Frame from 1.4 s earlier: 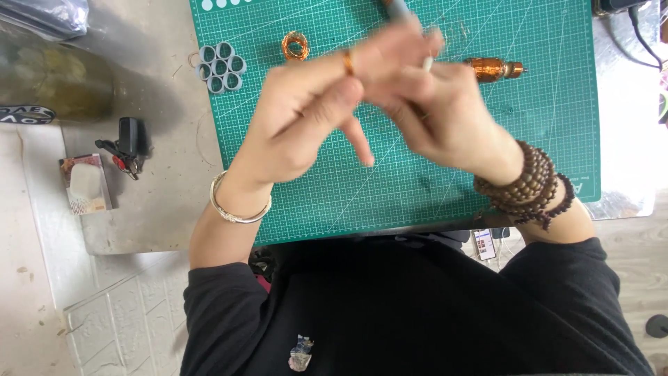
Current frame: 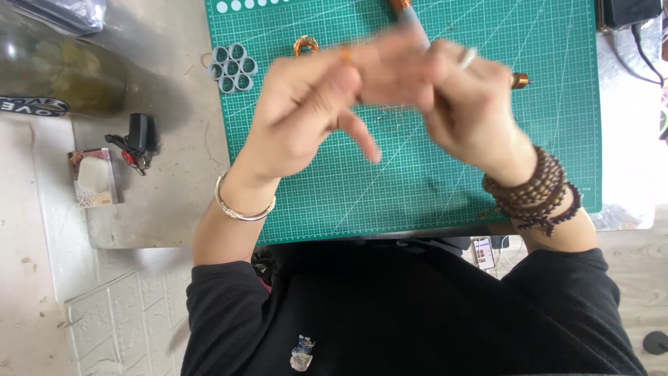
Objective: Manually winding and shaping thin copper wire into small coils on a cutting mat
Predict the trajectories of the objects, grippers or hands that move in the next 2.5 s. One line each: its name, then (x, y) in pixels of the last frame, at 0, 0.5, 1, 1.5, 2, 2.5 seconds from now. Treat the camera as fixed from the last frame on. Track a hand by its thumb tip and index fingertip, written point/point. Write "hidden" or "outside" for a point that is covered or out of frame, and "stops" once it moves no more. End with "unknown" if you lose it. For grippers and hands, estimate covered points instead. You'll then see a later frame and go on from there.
thin copper wire coil: (347, 55) (371, 49) (396, 111) (385, 130) (386, 145) (373, 124)
left hand: (353, 75)/(405, 35) (383, 78)/(417, 30) (395, 129)/(367, 148) (381, 140)/(360, 178) (380, 153)/(363, 204) (367, 123)/(353, 171)
right hand: (410, 72)/(405, 80) (399, 114)/(396, 116) (412, 106)/(409, 106) (395, 128)/(396, 130) (411, 100)/(414, 107) (394, 132)/(397, 127)

